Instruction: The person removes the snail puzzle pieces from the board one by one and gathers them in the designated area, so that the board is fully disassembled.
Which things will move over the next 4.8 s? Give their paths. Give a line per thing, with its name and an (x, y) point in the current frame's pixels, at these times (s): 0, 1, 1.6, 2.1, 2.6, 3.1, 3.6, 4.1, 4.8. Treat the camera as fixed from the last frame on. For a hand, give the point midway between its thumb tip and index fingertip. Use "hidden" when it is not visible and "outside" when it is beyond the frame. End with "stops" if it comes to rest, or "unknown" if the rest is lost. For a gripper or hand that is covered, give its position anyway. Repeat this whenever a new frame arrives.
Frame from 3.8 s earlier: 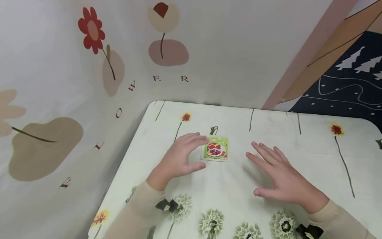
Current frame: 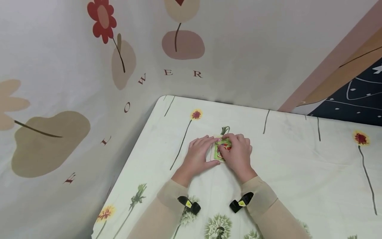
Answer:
green puzzle piece with pink flower: (219, 140) (220, 140) (228, 139) (241, 143) (251, 146) (250, 147) (250, 146) hidden hidden
right hand: (216, 142) (215, 141) (224, 140) (239, 144) (248, 147) (248, 146) (246, 142) (228, 142) (224, 144)

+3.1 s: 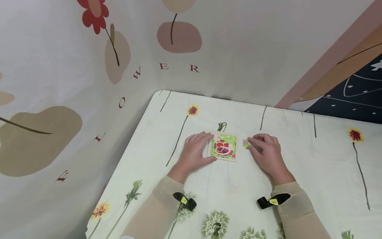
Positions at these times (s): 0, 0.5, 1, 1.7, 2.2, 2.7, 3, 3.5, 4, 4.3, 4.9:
green edge puzzle piece with white patch: (224, 138) (224, 138) (224, 138) (224, 138) (224, 138) (224, 138) (223, 138) (223, 138) (224, 137) (228, 138) (244, 139)
right hand: (245, 143) (242, 138) (225, 139) (220, 141) (220, 141) (220, 140) (220, 140) (219, 140) (221, 139) (226, 141) (242, 142)

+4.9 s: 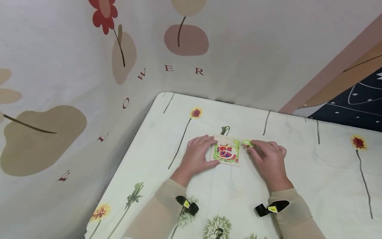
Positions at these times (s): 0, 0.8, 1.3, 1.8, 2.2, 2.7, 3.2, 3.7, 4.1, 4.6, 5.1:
green edge puzzle piece with white patch: (248, 143) (260, 149) stops
right hand: (245, 146) (259, 151) (259, 153) (256, 151) (247, 149) (233, 147) stops

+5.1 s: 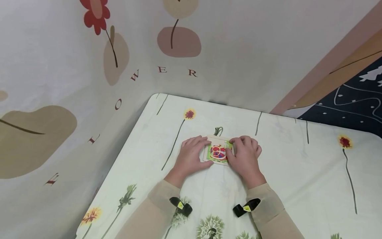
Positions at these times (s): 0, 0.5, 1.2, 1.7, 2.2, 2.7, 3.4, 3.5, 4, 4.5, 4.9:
green corner puzzle piece: (229, 145) (229, 145) (229, 145) (229, 147) (226, 146) (226, 148) (251, 146) (252, 146) (265, 151) stops
right hand: (224, 146) (223, 146) (223, 148) (222, 149) (219, 146) (222, 149) (247, 148) (248, 148) (263, 152) stops

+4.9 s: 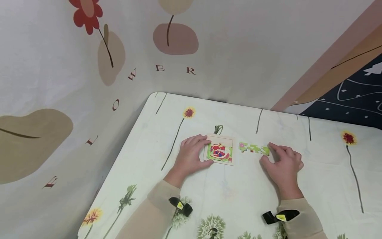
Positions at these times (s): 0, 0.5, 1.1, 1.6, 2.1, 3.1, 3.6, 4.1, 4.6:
green and red puzzle piece: (213, 149) (213, 149) (213, 149) (212, 148) (213, 148) (213, 147) (221, 149) (237, 154) (242, 158)
right hand: (263, 151) (246, 146) (209, 148) (208, 148) (208, 148) (208, 148) (216, 151) (233, 155) (238, 159)

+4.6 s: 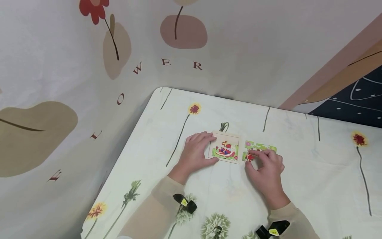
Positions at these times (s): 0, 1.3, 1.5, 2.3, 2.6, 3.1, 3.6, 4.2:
right hand: (244, 158) (230, 151) (226, 149) (217, 147) stops

